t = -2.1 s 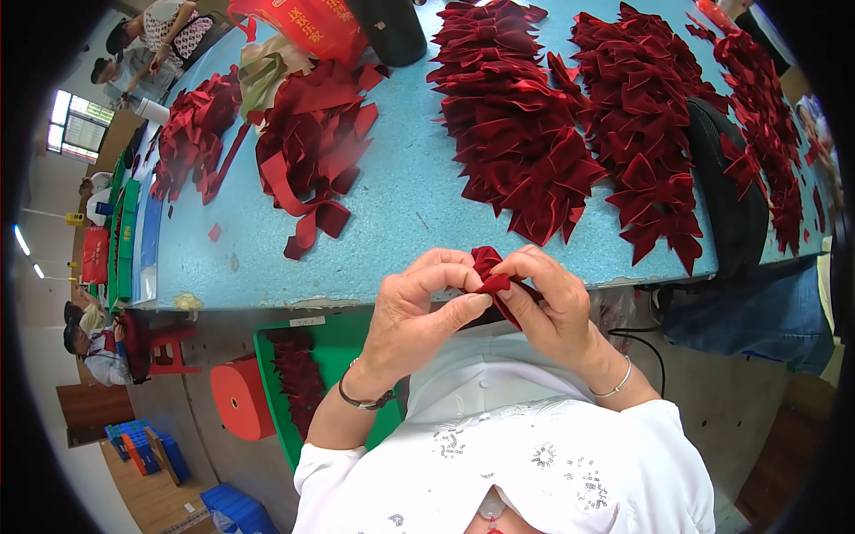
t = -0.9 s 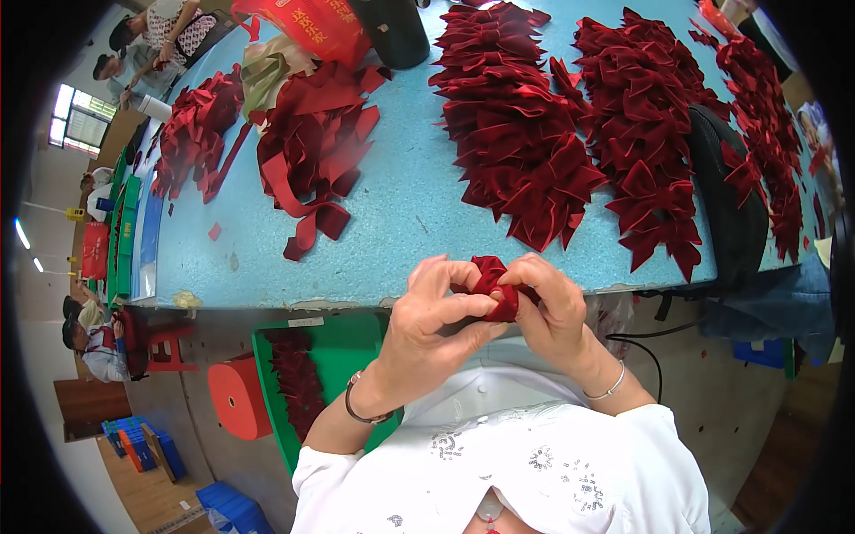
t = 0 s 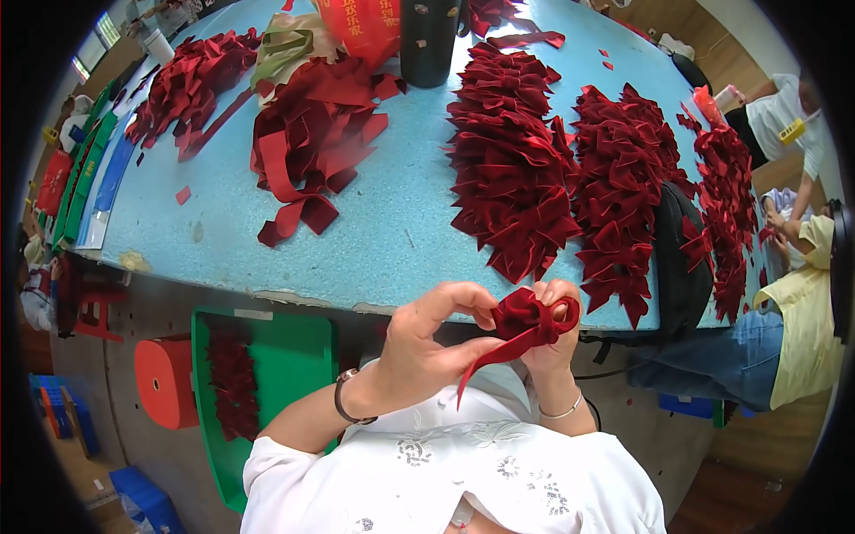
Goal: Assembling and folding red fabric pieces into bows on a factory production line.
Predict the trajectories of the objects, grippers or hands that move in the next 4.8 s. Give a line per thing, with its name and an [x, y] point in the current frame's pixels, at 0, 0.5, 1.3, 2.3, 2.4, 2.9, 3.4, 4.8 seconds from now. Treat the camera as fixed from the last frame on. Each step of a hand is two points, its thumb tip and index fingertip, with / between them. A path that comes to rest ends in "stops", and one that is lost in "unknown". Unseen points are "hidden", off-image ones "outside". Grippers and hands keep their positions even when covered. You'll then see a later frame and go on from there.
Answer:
red velvet ribbon bow: [526, 323] [503, 323] [502, 325] [498, 311] [496, 310] [498, 311] [495, 318] [484, 296]
left hand: [494, 340]/[495, 306] [479, 329]/[475, 295] [474, 331]/[468, 288] [479, 316]/[477, 294] [472, 308]/[466, 277] [487, 317]/[473, 277] [480, 313]/[489, 285] [468, 291]/[470, 278]
right hand: [561, 308]/[546, 302] [516, 323]/[525, 311] [511, 326]/[520, 316] [508, 321]/[521, 312] [510, 321]/[516, 311] [505, 320]/[518, 313] [497, 325]/[509, 311] [510, 282]/[510, 273]

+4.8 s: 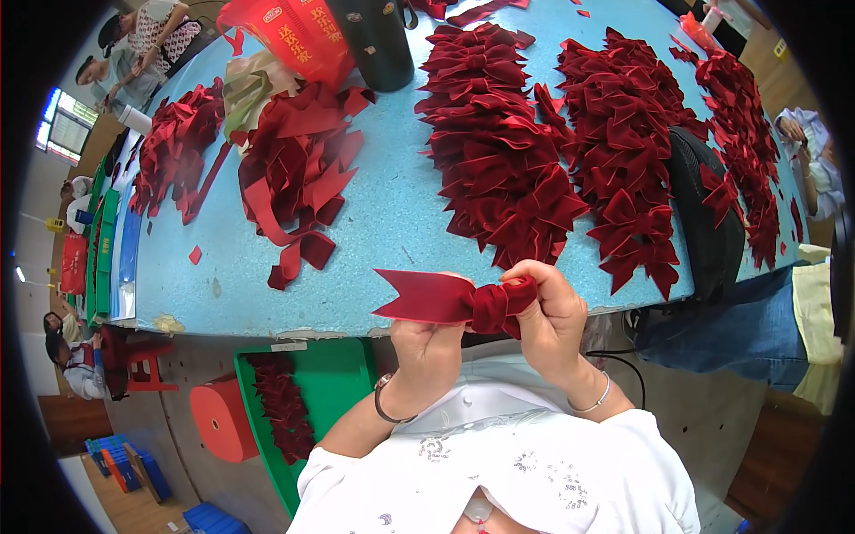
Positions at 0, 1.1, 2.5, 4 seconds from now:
red velvet ribbon bow: [486, 306] [484, 302] [488, 341] [486, 318]
left hand: [469, 304]/[469, 290] [462, 305]/[450, 281] [466, 335]/[477, 294] [447, 312]/[417, 312]
right hand: [511, 286]/[511, 275] [509, 277]/[492, 272] [514, 320]/[505, 315] [519, 294]/[515, 279]

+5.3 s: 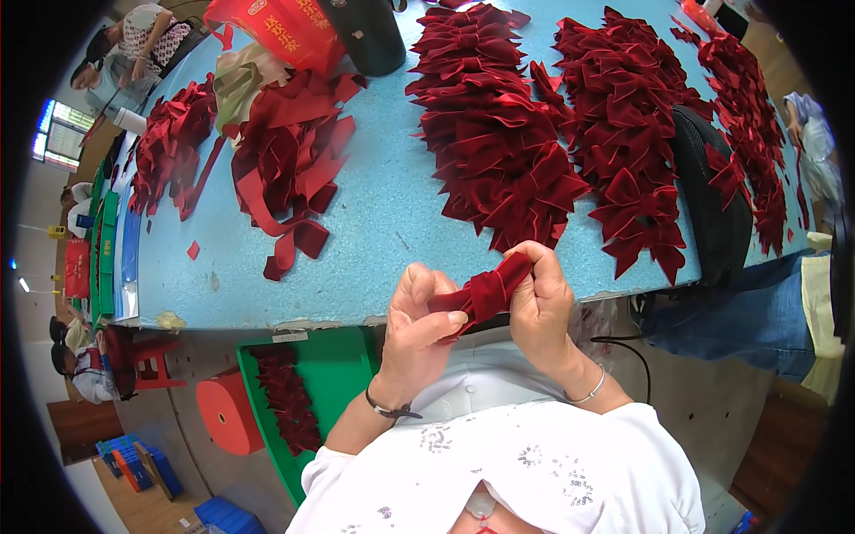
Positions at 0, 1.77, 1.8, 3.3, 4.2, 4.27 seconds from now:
left hand: [460, 320]/[422, 294] [460, 304]/[444, 268] [458, 304]/[441, 269] [441, 286]/[425, 270] [456, 287]/[473, 271] [451, 286]/[464, 269]
right hand: [516, 261]/[511, 254] [516, 290]/[518, 276] [516, 290]/[518, 276] [521, 260]/[509, 255] [517, 267]/[514, 257] [519, 267]/[516, 257]

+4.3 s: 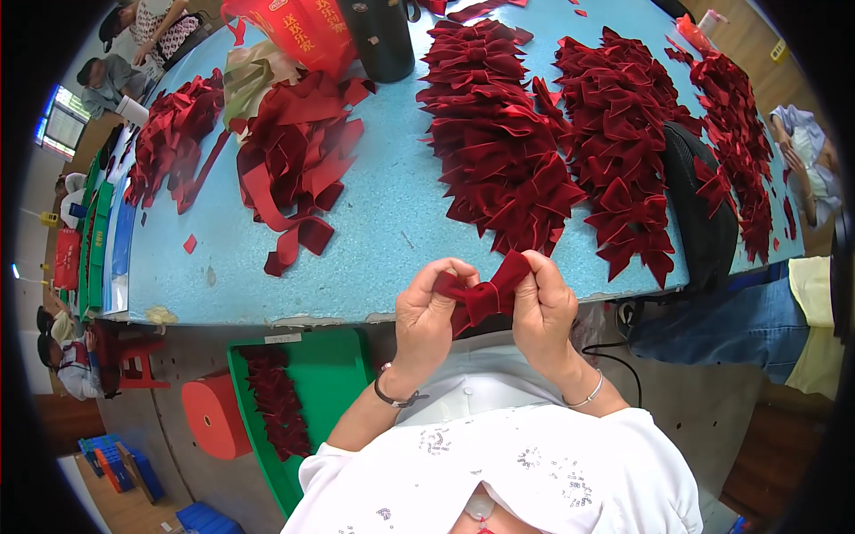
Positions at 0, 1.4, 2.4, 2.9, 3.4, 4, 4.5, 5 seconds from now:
red velvet ribbon bow: [484, 299] [477, 293] [488, 304] [491, 304] [493, 316] [499, 303] [493, 301] [484, 301]
left hand: [457, 283]/[469, 267] [439, 279]/[435, 269] [458, 279]/[462, 271] [464, 284]/[467, 275] [473, 288]/[470, 279] [467, 286]/[463, 283] [456, 279]/[457, 285] [453, 287]/[450, 284]
right hand: [521, 267]/[518, 257] [510, 274]/[510, 246] [513, 289]/[507, 271] [522, 281]/[512, 261] [519, 311]/[515, 292] [534, 272]/[523, 260] [528, 269]/[528, 253] [519, 262]/[510, 252]

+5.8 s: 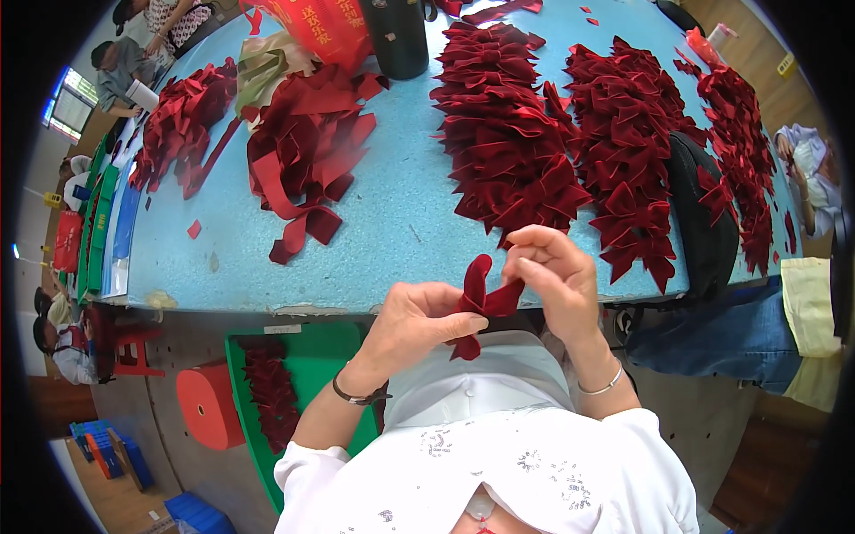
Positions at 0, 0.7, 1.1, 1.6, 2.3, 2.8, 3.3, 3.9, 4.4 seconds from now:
red velvet ribbon bow: [478, 304] [473, 281] [472, 295] [463, 303] [467, 336] [473, 313] [470, 307] [452, 325] [447, 297]
left hand: [482, 325]/[485, 314] [470, 295]/[465, 273] [454, 297]/[445, 287] [461, 306]/[452, 289] [456, 317]/[448, 293] [457, 326]/[460, 283] [454, 320]/[452, 272] [447, 304]/[442, 283] [447, 296]/[438, 261]
right hand: [523, 265]/[510, 256] [488, 287]/[485, 269] [489, 296]/[490, 282] [482, 304]/[473, 298] [483, 322]/[478, 309] [491, 310]/[484, 302] [479, 310]/[478, 300] [472, 314]/[468, 282] [471, 291]/[468, 281]

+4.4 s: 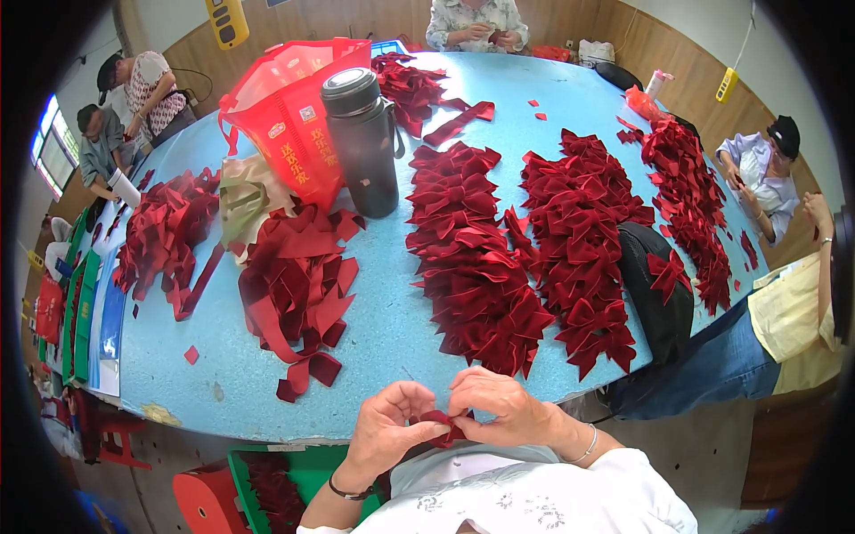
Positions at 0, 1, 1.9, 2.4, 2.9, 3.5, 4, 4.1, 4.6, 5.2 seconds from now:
red velvet ribbon bow: [442, 427] [432, 402] [455, 438] [477, 443] [456, 449] [452, 452] [446, 449] [449, 447] [459, 444] [450, 443]
left hand: [442, 426]/[431, 400] [428, 406]/[421, 381] [456, 442]/[428, 429] [461, 447]/[463, 421] [446, 436]/[444, 424] [444, 432]/[450, 420] [437, 427]/[432, 420] [443, 427]/[438, 420] [448, 427]/[445, 415] [442, 422]/[447, 411]
right hand: [460, 418]/[457, 413] [447, 390]/[441, 379] [469, 446]/[464, 422] [492, 444]/[487, 424] [481, 446]/[473, 420] [464, 443]/[464, 426] [480, 427]/[473, 423] [478, 427]/[467, 424] [470, 425]/[467, 418] [464, 423]/[460, 408]

